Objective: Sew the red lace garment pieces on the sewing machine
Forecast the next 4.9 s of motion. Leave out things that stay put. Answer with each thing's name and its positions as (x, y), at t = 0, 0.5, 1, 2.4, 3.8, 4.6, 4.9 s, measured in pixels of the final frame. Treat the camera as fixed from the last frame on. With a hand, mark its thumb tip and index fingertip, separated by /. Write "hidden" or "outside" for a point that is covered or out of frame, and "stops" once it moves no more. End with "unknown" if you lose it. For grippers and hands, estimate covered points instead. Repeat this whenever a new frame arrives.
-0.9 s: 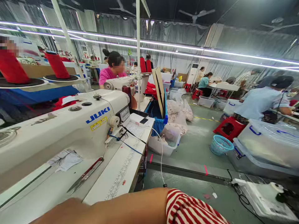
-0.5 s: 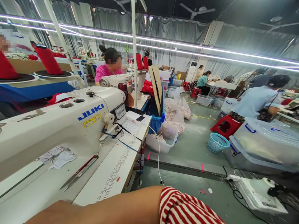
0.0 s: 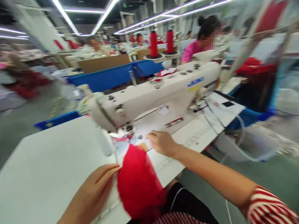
red lace and mesh garment piece: (139, 182) (139, 188) (141, 184) (122, 185) stops
right hand: (151, 141)/(146, 140) (142, 152)/(137, 158) (142, 155)/(141, 164) unknown

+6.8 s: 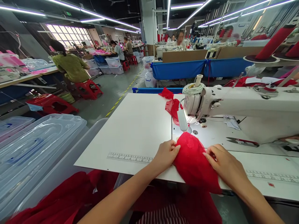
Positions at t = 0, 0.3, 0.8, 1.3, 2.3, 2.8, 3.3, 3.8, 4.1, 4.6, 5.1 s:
red lace and mesh garment piece: (196, 163) (199, 164) (199, 166) (199, 163) (191, 162) (195, 163) (197, 158) (189, 159) (188, 161) (190, 165) (193, 163)
left hand: (180, 146)/(180, 152) (173, 150)/(178, 144) (206, 158)/(197, 156) (192, 151)/(193, 157) (184, 149)/(191, 146) (187, 150)/(185, 148) (183, 147)/(190, 146) (180, 145)/(185, 140) (181, 146)/(187, 141) (182, 147)/(187, 141) (173, 135)/(175, 138)
right hand: (205, 151)/(209, 158) (203, 152)/(206, 153) (211, 155)/(206, 153) (214, 153)/(207, 153) (197, 152)/(191, 153) (200, 170)/(197, 166) (192, 175)/(192, 182) (196, 155)/(191, 154) (198, 153)/(188, 152) (194, 144)/(185, 145) (194, 143)/(186, 141)

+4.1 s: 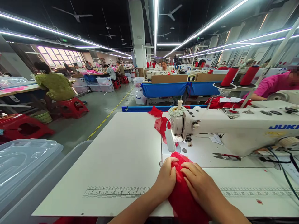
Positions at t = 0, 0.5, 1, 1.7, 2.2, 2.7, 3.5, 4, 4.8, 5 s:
red lace and mesh garment piece: (181, 187) (183, 192) (186, 188) (189, 188) (190, 188) (189, 187) (188, 187) (191, 187) (192, 184) (192, 184)
left hand: (172, 169)/(178, 163) (174, 170)/(178, 163) (164, 157)/(166, 160) (172, 160)/(176, 159) (172, 160)/(175, 158) (171, 158)/(174, 158) (170, 157)/(172, 160) (175, 160)/(176, 163) (184, 179)/(178, 159) (186, 180)/(179, 159)
right hand: (190, 176)/(180, 175) (185, 166)/(176, 168) (185, 164)/(178, 163) (188, 163)/(177, 161) (188, 162)/(177, 158) (188, 161)/(178, 158) (188, 159)/(178, 157) (183, 159)/(177, 155) (191, 163)/(182, 161) (190, 162)/(182, 161)

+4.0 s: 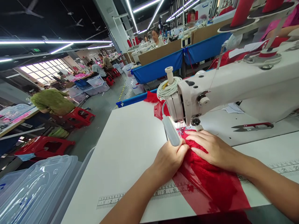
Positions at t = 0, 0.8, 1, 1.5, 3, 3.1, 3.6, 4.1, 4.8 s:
red lace and mesh garment piece: (210, 177) (211, 175) (210, 174) (209, 170) (210, 170) (210, 169) (205, 164) stops
left hand: (184, 149)/(186, 151) (200, 172)/(188, 146) (202, 173)/(189, 146) (197, 162)/(187, 140) (197, 171)/(190, 147) (198, 171)/(190, 146) (193, 162)/(186, 141) (196, 159)/(186, 145) (197, 164)/(187, 143)
right hand: (193, 146)/(185, 142) (204, 147)/(193, 148) (203, 147)/(193, 147) (201, 141)/(193, 143) (207, 143)/(201, 150) (206, 142)/(202, 150) (204, 137)/(202, 145) (202, 138)/(190, 143) (204, 136)/(192, 141)

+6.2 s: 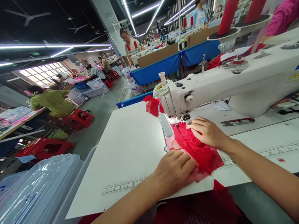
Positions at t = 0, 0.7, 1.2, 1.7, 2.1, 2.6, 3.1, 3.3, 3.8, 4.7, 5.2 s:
red lace and mesh garment piece: (196, 149) (183, 138) (182, 143) (183, 139) (184, 144) (189, 149) (189, 148) (188, 147) (190, 134) (190, 130) (191, 148)
left hand: (195, 166)/(191, 162) (183, 148)/(183, 158) (188, 158)/(186, 165) (180, 149)/(176, 161) (191, 160)/(190, 159) (177, 149)/(178, 154) (176, 143)/(177, 148) (176, 143)/(176, 150) unknown
right hand: (194, 128)/(186, 130) (207, 151)/(189, 136) (203, 140)/(191, 143) (200, 127)/(190, 131) (193, 140)/(185, 140) (190, 137)/(194, 143) (191, 137)/(195, 142) (189, 135)/(194, 142) (190, 132)/(191, 133) (195, 124)/(195, 128) (192, 136)/(187, 141)

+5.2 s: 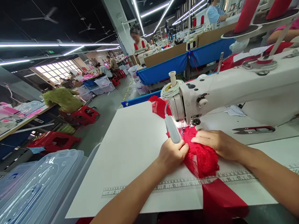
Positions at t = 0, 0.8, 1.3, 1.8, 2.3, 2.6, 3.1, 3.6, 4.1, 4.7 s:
red lace and mesh garment piece: (199, 156) (197, 156) (197, 156) (196, 154) (194, 153) (194, 152) (194, 152) (195, 154) (195, 153) (193, 148)
left hand: (181, 144)/(182, 153) (180, 148)/(186, 143) (180, 148)/(187, 142) (178, 147)/(185, 141) (178, 146)/(184, 140) (178, 145)/(183, 141) (175, 145)/(183, 142) (179, 147)/(185, 141) (178, 147)/(185, 141) (177, 146)/(183, 151)
right hand: (200, 142)/(194, 148) (196, 141)/(201, 149) (196, 139)/(202, 148) (197, 137)/(201, 147) (198, 138)/(198, 146) (198, 138)/(196, 144) (197, 137)/(196, 143) (198, 137)/(194, 143) (198, 137)/(202, 146) (196, 142)/(195, 146)

